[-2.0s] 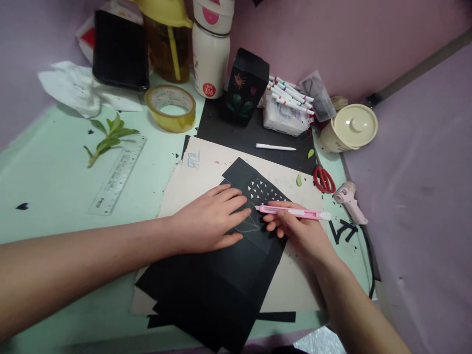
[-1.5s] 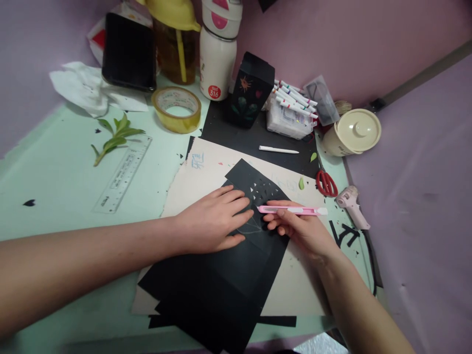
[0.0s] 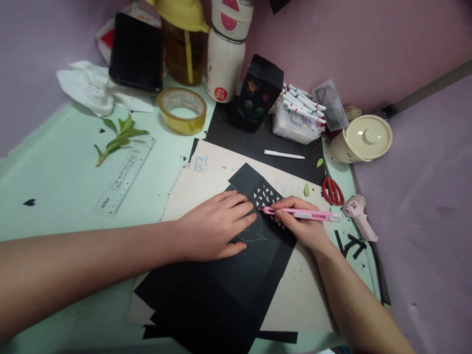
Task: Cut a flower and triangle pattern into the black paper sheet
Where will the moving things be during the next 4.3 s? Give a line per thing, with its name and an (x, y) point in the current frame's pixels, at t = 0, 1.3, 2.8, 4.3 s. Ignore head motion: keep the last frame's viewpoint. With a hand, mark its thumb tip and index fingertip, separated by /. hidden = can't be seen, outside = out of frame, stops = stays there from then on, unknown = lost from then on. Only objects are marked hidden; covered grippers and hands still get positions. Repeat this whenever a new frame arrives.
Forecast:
pink craft knife: (301, 213) (304, 220) (305, 213) (325, 274)
right hand: (275, 209)/(272, 209) (278, 214)/(273, 216) (280, 208)/(276, 206) (298, 251)/(289, 238)

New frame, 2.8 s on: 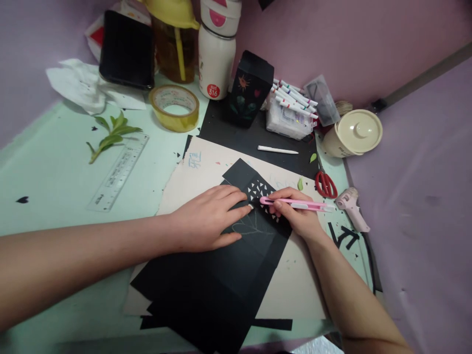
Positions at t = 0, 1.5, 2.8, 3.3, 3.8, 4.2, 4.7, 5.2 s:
pink craft knife: (296, 205) (316, 262) (277, 252) (276, 252) (269, 257) (268, 258) (270, 263) (272, 270)
left hand: (239, 234)/(251, 209) (238, 231)/(250, 205) (235, 230)/(242, 214) stops
right hand: (273, 201)/(269, 199) (290, 242)/(281, 230) (259, 235)/(250, 223) (258, 234)/(251, 223) (255, 238)/(248, 227) (255, 238)/(248, 230) (258, 240)/(251, 235) (260, 244)/(250, 239)

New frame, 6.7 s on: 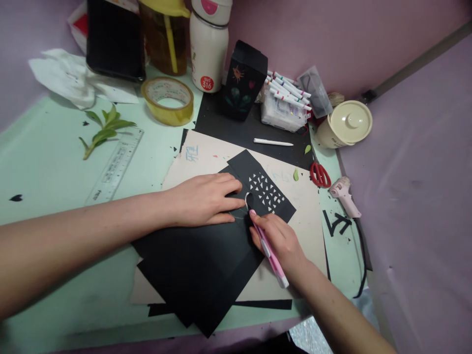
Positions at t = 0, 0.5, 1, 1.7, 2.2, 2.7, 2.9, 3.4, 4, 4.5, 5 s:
pink craft knife: (268, 248) (274, 260) (276, 260) (271, 205) (279, 206) (270, 202) (273, 204) (274, 208) (282, 267) (277, 265) (276, 262)
left hand: (235, 218)/(243, 205) (233, 217)/(242, 205) (233, 217)/(242, 204) (234, 218)/(239, 206) (231, 212)/(248, 217) (238, 223)/(249, 220) (239, 226)/(248, 221) (241, 226)/(259, 220) (250, 211)/(256, 213) (255, 208)/(257, 211) (255, 207)/(257, 210)
right hand: (254, 228)/(248, 220) (260, 237)/(251, 233) (261, 241)/(254, 242) (256, 201)/(257, 197) (264, 203)/(265, 194) (256, 203)/(256, 190) (258, 204)/(259, 191) (257, 206)/(260, 191) (267, 249)/(262, 241) (265, 246)/(260, 237) (264, 244)/(259, 236)

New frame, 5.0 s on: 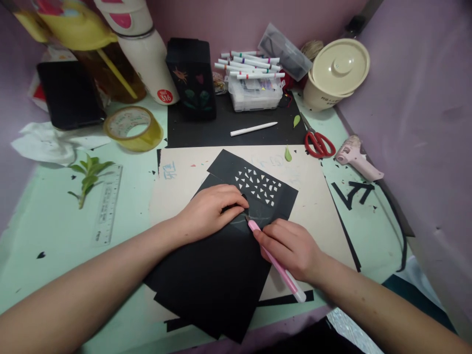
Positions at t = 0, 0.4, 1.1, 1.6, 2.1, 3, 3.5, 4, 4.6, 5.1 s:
pink craft knife: (276, 260) (278, 260) (302, 238) (295, 231) (295, 232) (297, 234) (307, 220) (287, 212) (358, 200) (291, 243)
left hand: (243, 206)/(248, 208) (244, 205)/(247, 208) (243, 206)/(247, 211) (241, 208)/(247, 213) (241, 208)/(247, 213) (241, 206)/(246, 211) (239, 202)/(248, 202) (241, 211)/(254, 208) (220, 220)/(226, 197) (220, 220)/(226, 189)
right hand: (261, 243)/(254, 235) (264, 243)/(257, 240) (279, 225)/(272, 220) (273, 224)/(267, 220) (272, 225)/(267, 223) (274, 226)/(269, 226) (283, 211)/(276, 200) (263, 209)/(261, 194) (332, 197)/(336, 177) (272, 247)/(268, 226)

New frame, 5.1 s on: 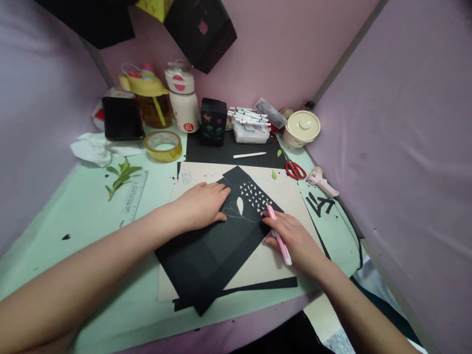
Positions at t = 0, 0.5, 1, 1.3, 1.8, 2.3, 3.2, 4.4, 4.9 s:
pink craft knife: (279, 234) (305, 242) (270, 189) (268, 187) (269, 191) (267, 197) (264, 193) (262, 189) (262, 188)
black paper sheet with cut-out pattern: (218, 236) (217, 226) (220, 226) (214, 227) stops
left hand: (225, 217)/(230, 194) (232, 222)/(241, 193) (234, 225)/(245, 198) (236, 219)/(246, 199) stops
right hand: (264, 238)/(261, 222) (286, 237)/(276, 217) (252, 195)/(250, 192) (252, 195)/(252, 195) (249, 199)/(252, 198) (249, 207)/(253, 207) (245, 206)/(251, 204) (244, 202)/(252, 200) (243, 200)/(252, 199)

